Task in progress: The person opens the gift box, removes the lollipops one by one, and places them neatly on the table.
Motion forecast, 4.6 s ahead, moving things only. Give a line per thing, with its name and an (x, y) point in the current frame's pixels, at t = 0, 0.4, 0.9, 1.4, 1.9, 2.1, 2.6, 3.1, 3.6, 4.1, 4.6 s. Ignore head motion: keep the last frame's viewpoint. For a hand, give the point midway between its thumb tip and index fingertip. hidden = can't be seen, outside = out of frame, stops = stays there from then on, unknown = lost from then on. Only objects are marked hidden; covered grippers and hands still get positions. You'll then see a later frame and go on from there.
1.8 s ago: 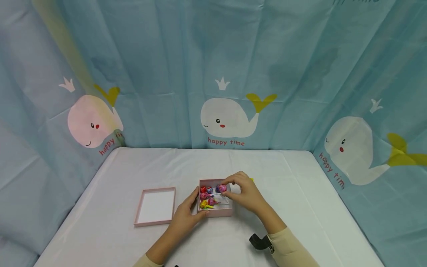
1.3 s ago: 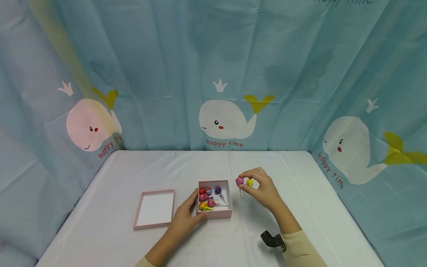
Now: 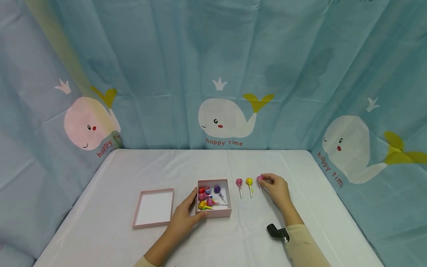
right hand: (256, 179) (256, 180) (257, 179) (257, 176) (253, 172) (250, 173) (237, 179) (221, 187) (204, 197) (199, 203) (197, 206)

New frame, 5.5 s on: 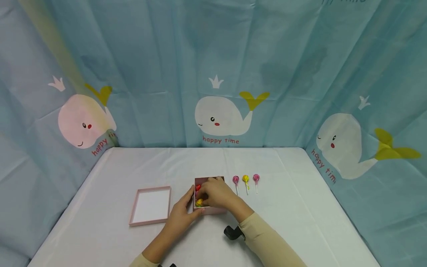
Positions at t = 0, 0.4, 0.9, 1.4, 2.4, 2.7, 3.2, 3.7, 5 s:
yellow lollipop: (199, 202) (199, 199) (203, 189) (216, 184) (251, 167) (259, 166) (267, 169) (265, 175) (265, 177)
right hand: (194, 204) (194, 202) (197, 191) (212, 185) (247, 168) (256, 167) (265, 169) (263, 175) (265, 171)

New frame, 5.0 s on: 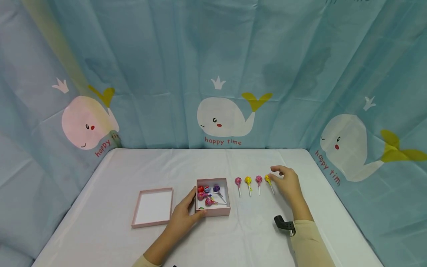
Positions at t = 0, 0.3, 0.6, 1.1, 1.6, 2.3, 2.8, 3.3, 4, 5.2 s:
pink lollipop: (209, 202) (209, 202) (209, 202) (209, 202) (209, 202) (209, 202) (208, 202) (208, 202) (209, 194) (237, 185)
right hand: (267, 173) (265, 167) (256, 166) (227, 178) (206, 192) (203, 203) (203, 204) (201, 204) (203, 195) (232, 187)

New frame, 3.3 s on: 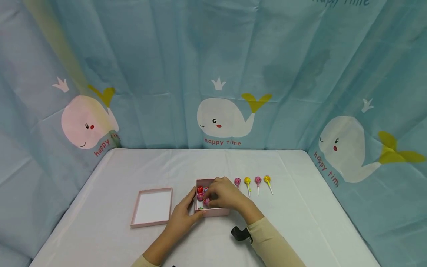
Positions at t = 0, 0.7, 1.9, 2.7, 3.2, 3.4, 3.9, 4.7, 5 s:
pink lollipop: (207, 202) (209, 194) (237, 185) (270, 170) (280, 170) (280, 172) (278, 177) stops
right hand: (201, 204) (203, 195) (232, 187) (265, 171) (276, 170) (278, 171) (276, 176) stops

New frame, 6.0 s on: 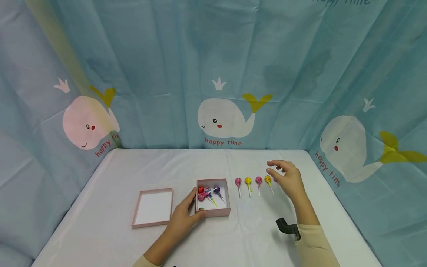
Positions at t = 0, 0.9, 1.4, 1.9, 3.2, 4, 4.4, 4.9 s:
green lollipop: (202, 208) (202, 208) (202, 208) (202, 208) (203, 202) (228, 190) (238, 190) (242, 196)
right hand: (264, 167) (218, 183) (201, 200) (198, 211) (196, 204) (223, 190) (232, 191) (236, 197)

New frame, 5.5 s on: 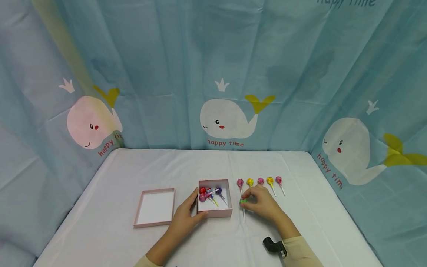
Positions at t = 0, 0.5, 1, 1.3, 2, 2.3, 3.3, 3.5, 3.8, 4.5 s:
pink lollipop: (203, 197) (203, 197) (203, 197) (203, 197) (203, 197) (203, 197) (202, 200) (203, 200) (203, 200) (210, 189)
right hand: (238, 204) (238, 205) (239, 204) (238, 200) (213, 191) (202, 193) (198, 200) (198, 202) (197, 201) (203, 191)

